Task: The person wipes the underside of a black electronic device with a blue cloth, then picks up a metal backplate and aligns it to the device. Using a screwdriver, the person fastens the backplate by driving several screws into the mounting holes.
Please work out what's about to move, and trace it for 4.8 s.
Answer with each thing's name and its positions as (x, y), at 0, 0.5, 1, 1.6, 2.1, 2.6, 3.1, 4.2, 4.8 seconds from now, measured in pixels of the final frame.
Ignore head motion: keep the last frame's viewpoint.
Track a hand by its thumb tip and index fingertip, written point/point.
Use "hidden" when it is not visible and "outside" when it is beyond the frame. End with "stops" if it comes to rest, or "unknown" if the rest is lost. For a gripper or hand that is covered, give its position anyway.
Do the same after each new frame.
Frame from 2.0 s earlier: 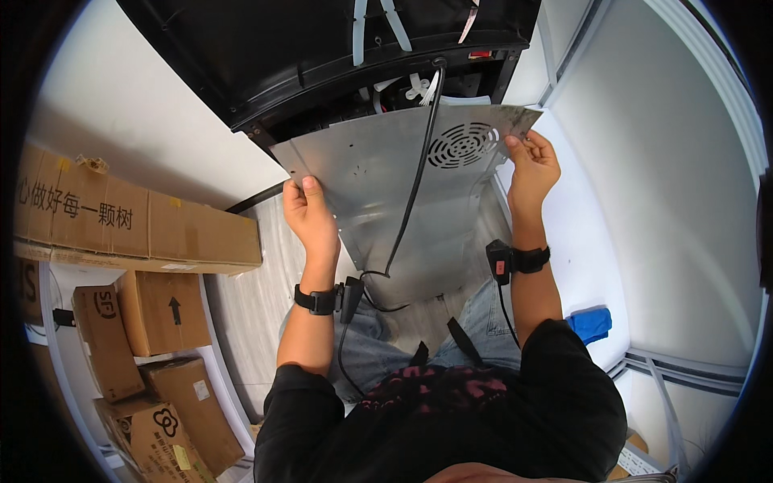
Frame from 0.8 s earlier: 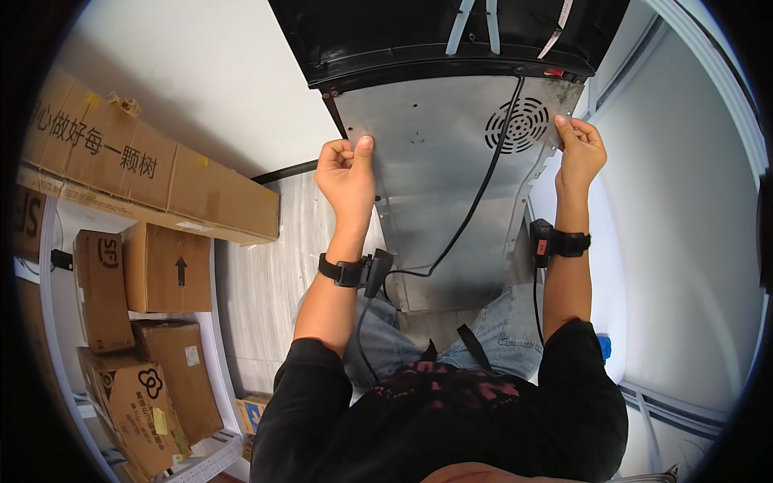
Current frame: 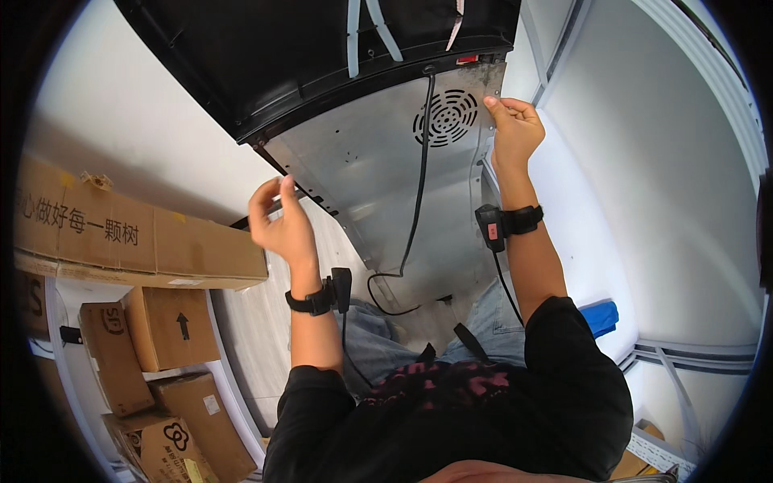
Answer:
metal backplate with round vent: (399, 181) (409, 176) (423, 176) (430, 174) (431, 177) (434, 177) (433, 174) stops
left hand: (286, 177)/(280, 182) (371, 123)/(342, 73) (366, 117)/(342, 75) (365, 116)/(343, 73) (364, 115)/(341, 74) (364, 115)/(341, 73) (358, 116)/(335, 72) (363, 114)/(338, 72) (364, 116)/(339, 74)
right hand: (488, 99)/(500, 101) (484, 98)/(496, 101) (480, 102)/(494, 107) (486, 73)/(493, 70) (485, 75)/(493, 69) (484, 76)/(492, 72) (477, 76)/(488, 75) (514, 117)/(515, 109) (487, 99)/(491, 98)

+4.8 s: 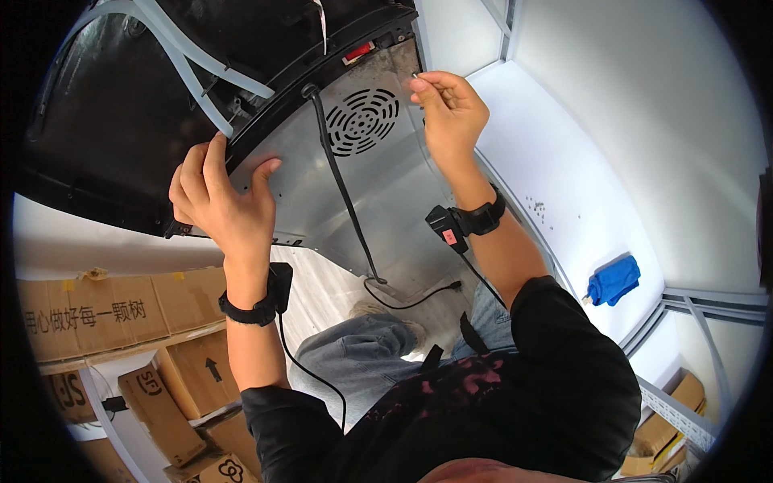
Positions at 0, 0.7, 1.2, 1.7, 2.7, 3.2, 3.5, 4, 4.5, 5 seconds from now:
small silver screw: (414, 75) (414, 72) hidden hidden hidden (401, 79) stops
left hand: (273, 156)/(220, 132) (274, 155)/(223, 132) (273, 155)/(225, 130) (272, 156)/(226, 130) (272, 155)/(224, 129) (276, 155)/(226, 130) (273, 159)/(224, 132) (276, 163)/(216, 133) (264, 172)/(218, 149) (353, 200)/(349, 177)
right hand: (414, 80)/(420, 77) (411, 74)/(423, 78) (413, 71)/(426, 83) (412, 71)/(431, 82) (417, 73)/(440, 88) (426, 78)/(449, 92) (421, 84)/(447, 93) (425, 122)/(443, 129) (413, 162)/(426, 169) (454, 161)/(463, 172)

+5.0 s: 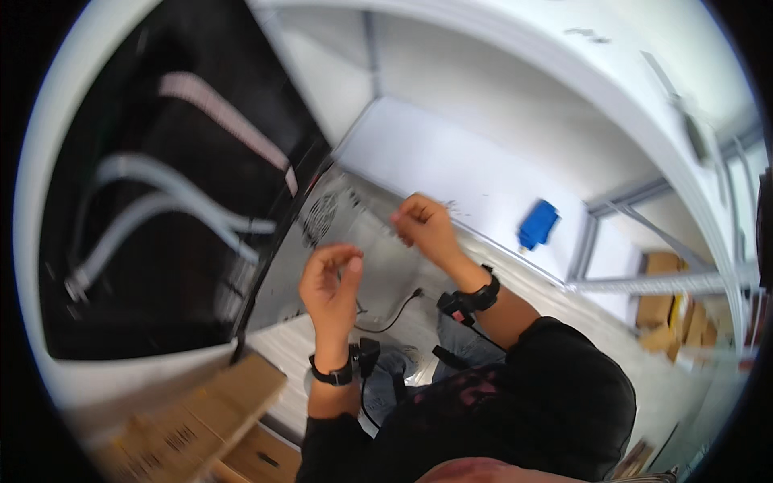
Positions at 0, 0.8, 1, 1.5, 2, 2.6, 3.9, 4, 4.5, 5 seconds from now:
metal backplate with round vent: (348, 239) (348, 239) (348, 239) (348, 239) (348, 239) (348, 239) (348, 239) (348, 239) (348, 239) (329, 260)
gray-handled screwdriver: (688, 127) (662, 107) (661, 108) (536, 185) (419, 216) (401, 212) (398, 211) (398, 208) (399, 218) (398, 216)
left hand: (357, 263)/(350, 252) (662, 160)/(640, 151) (668, 151)/(643, 144) (483, 155)/(496, 158) (374, 191)/(385, 182) (362, 181)/(363, 171) (359, 173)/(363, 168) (362, 174)/(365, 169) (304, 262)/(296, 252) (271, 242)/(265, 232)
right hand: (392, 216)/(400, 219) (655, 140)/(670, 136) (663, 134)/(661, 141) (561, 232)/(547, 210) (438, 240)/(444, 220) (420, 231)/(425, 217) (428, 238)/(435, 224) (426, 235)/(433, 220) (427, 234)/(430, 221) (428, 225)/(430, 213)

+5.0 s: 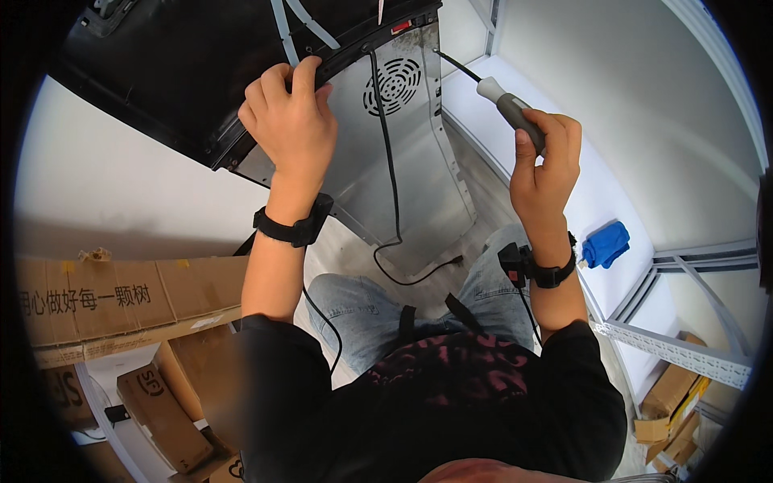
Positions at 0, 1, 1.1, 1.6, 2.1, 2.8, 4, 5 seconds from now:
gray-handled screwdriver: (490, 91) (490, 99) (488, 97) (496, 95) (488, 94) (491, 92) (490, 96) (592, 149)
left hand: (321, 86)/(318, 62) (319, 83)/(315, 57) (319, 82)/(315, 56) (318, 81)/(314, 57) (318, 81)/(317, 59) (318, 83)/(317, 60) (318, 82)/(315, 58) (395, 112)/(396, 94)
right hand: (521, 128)/(528, 112) (520, 133)/(547, 116) (513, 138)/(541, 115) (527, 128)/(559, 110) (515, 131)/(546, 117) (517, 131)/(550, 113) (519, 131)/(543, 111) (593, 183)/(580, 174)

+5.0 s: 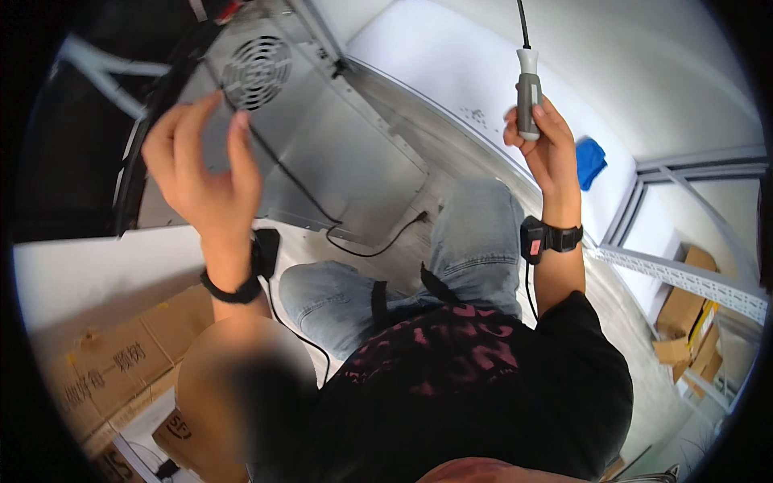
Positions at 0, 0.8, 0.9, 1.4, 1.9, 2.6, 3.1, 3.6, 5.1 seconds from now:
metal backplate with round vent: (296, 145) (296, 145) (296, 145) (296, 145) (296, 145) (296, 145) (296, 145) (297, 128) (317, 118)
gray-handled screwdriver: (528, 63) (554, 152) (556, 152) (502, 146) (453, 153) (441, 150) (339, 148) (225, 144) (268, 203)
small silver screw: hidden (452, 111) (452, 111) (428, 119) (389, 133) (366, 136) (216, 121) hidden (180, 162)
left hand: (235, 112)/(218, 97) (454, 116)/(452, 108) (455, 115)/(453, 108) (433, 108)/(439, 109) (380, 133)/(389, 131) (359, 136)/(369, 132) (211, 147)/(238, 117) (274, 221)/(277, 224) (286, 200)/(299, 214)
right hand: (539, 104)/(520, 96) (545, 166)/(545, 159) (546, 166)/(546, 159) (514, 165)/(511, 146) (471, 169)/(462, 149) (471, 166)/(462, 140) (395, 165)/(382, 125) (235, 197)/(228, 170) (289, 235)/(278, 204)

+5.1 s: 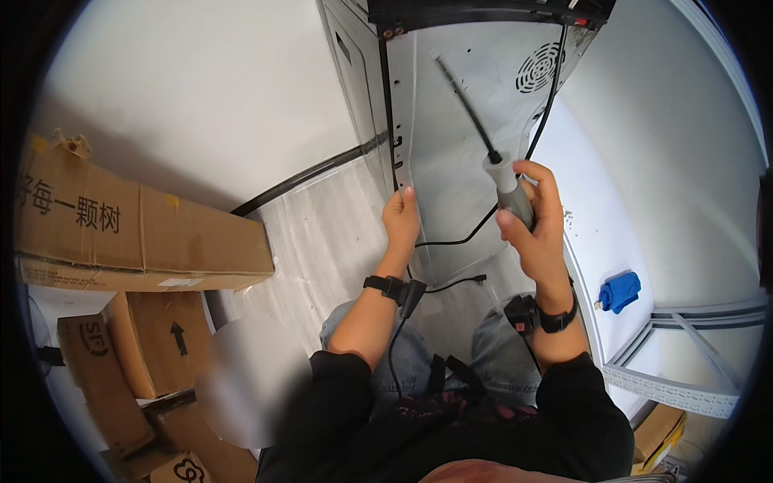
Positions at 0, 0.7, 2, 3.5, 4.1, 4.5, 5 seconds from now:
metal backplate with round vent: (465, 139) (467, 133) (466, 134) (466, 129) (464, 126) (483, 139) (483, 139)
gray-handled screwdriver: (499, 168) (472, 182) (470, 183) (483, 163) (466, 170) (469, 172) (459, 174)
small silver screw: (438, 59) (397, 81) (397, 81) (402, 87) stops
left hand: (410, 187)/(411, 209) (409, 187)/(411, 208) (409, 186)/(410, 208) (409, 186)/(407, 208) (406, 187)/(402, 209) (399, 151)/(426, 150) (422, 134)/(449, 135)
right hand: (499, 210)/(506, 176) (489, 228)/(500, 200) (488, 230)/(501, 202) (511, 269)/(542, 230) (493, 262)/(500, 255) (483, 267)/(497, 248) (471, 269)/(476, 271)

